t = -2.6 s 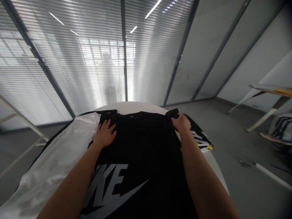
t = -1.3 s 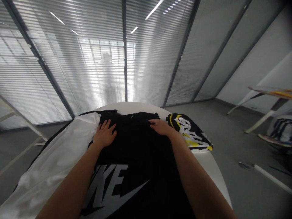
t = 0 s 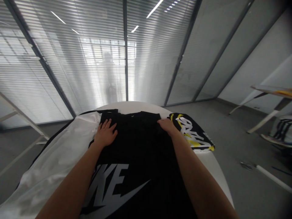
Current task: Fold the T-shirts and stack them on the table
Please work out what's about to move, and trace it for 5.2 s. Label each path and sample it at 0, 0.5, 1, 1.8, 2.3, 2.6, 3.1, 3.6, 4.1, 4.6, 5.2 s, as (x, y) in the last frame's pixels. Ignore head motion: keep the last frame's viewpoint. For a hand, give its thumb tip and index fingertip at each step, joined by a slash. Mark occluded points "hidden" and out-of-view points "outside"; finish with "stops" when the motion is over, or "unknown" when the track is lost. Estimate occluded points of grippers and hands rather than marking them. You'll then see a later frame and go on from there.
black Nike T-shirt: hidden (138, 164) (137, 164) (134, 165) (132, 166) (131, 166) (131, 167) (131, 167) (130, 177) (122, 172) (120, 165)

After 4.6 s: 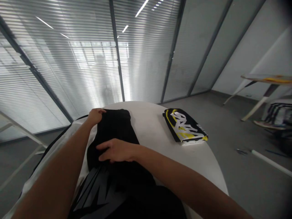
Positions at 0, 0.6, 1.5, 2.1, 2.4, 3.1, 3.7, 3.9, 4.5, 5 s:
black Nike T-shirt: (122, 170) (120, 164) (124, 167) (145, 163) (144, 162) (142, 159) (140, 158) (141, 156) (139, 150) (137, 150)
left hand: (102, 113)/(106, 112) (102, 122)/(94, 122) (112, 132)/(110, 125) (124, 136)/(122, 126) (124, 137)/(128, 127) (119, 134)/(123, 129) (119, 134)/(121, 127) (118, 133)/(121, 126) (125, 138)/(127, 130) (125, 139)/(128, 131)
right hand: (98, 162)/(94, 149) (131, 134)/(129, 133) (139, 134)/(133, 130) (153, 122)/(151, 117) (148, 124)/(147, 120) (146, 124)/(144, 124) (147, 132)/(144, 127) (147, 128)/(144, 125) (145, 128)/(144, 123) (146, 147)/(148, 139)

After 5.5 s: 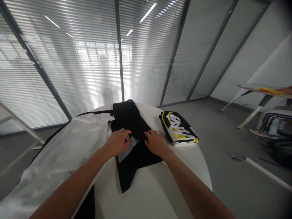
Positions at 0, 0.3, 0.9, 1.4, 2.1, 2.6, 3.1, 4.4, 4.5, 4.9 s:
black Nike T-shirt: (135, 139) (135, 138) (134, 140) (132, 136) (130, 141) (127, 142) (126, 143) (129, 146) (130, 146) (131, 150)
left hand: (129, 139)/(132, 133) (132, 158)/(135, 145) (130, 157)/(133, 151) (125, 148)/(129, 145) (116, 146)/(118, 145) (111, 141)/(112, 141) (116, 150)/(120, 138) (119, 135)/(122, 133) (119, 136)/(123, 135) (115, 158)/(121, 159)
right hand: (146, 139)/(144, 133) (146, 139)/(145, 133) (141, 140)/(138, 137) (132, 158)/(129, 142) (125, 163)/(128, 164) (136, 182)/(131, 162) (136, 148)/(135, 147) (158, 151)/(150, 149) (161, 152)/(151, 150) (161, 169)/(152, 167)

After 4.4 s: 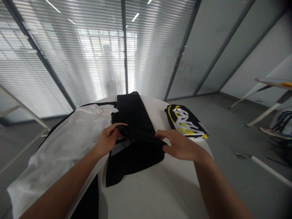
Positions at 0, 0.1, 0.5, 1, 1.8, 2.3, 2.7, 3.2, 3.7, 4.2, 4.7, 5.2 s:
black Nike T-shirt: (134, 139) (135, 139) (136, 143) (135, 145) (135, 151) (138, 160) (138, 163) (137, 166) stops
left hand: (123, 127)/(127, 125) (124, 128)/(128, 128) (119, 150)/(125, 151) (106, 164)/(116, 173) (125, 142)/(129, 136) (128, 142)/(131, 134) (126, 140)/(129, 134) (121, 134)/(122, 129) (118, 132)/(119, 124) (121, 128)/(119, 128) (121, 132)/(121, 131) (119, 130)/(118, 127)
right hand: (165, 146)/(157, 143) (168, 147)/(157, 145) (168, 164)/(158, 162) (164, 172)/(153, 176) (148, 156)/(139, 146) (145, 138)/(141, 131) (144, 137)/(140, 132) (145, 134)/(142, 130) (150, 129)/(149, 121) (148, 127)/(147, 123) (147, 130)/(148, 125) (151, 127)/(153, 125)

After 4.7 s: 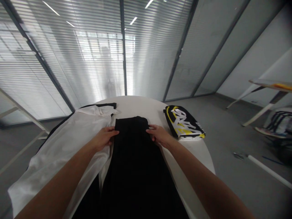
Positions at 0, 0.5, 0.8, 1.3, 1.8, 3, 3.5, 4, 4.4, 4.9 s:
left hand: (121, 132)/(121, 132) (119, 130)/(118, 128) (116, 127)/(116, 124) (116, 133)/(116, 132) (116, 129)/(119, 133) (118, 131)/(118, 126) (118, 133)/(117, 132) (119, 135)/(117, 132) (120, 132)/(117, 129) (118, 131)/(115, 129)
right hand: (146, 130)/(147, 125) (151, 128)/(152, 125) (151, 126)/(153, 124) (155, 128)/(152, 122) (153, 127)/(149, 124) (151, 130)/(149, 124) (150, 133)/(150, 128) (150, 132)/(148, 126) (150, 131)/(147, 124) (150, 129)/(150, 122)

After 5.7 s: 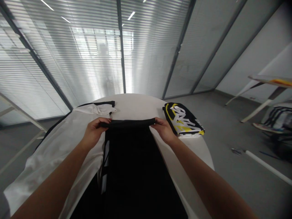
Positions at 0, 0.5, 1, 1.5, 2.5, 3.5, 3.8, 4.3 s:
left hand: (109, 127)/(108, 124) (106, 135)/(110, 135) (108, 129)/(112, 129) (125, 136)/(126, 126) (112, 130)/(112, 124) (113, 133)/(111, 133) (115, 131)/(113, 129) (114, 126)/(112, 124)
right hand: (152, 126)/(149, 123) (154, 129)/(150, 128) (152, 130)/(147, 129) (140, 134)/(136, 125) (147, 128)/(147, 120) (147, 128)/(145, 125) (148, 128)/(145, 123) (150, 124)/(151, 122)

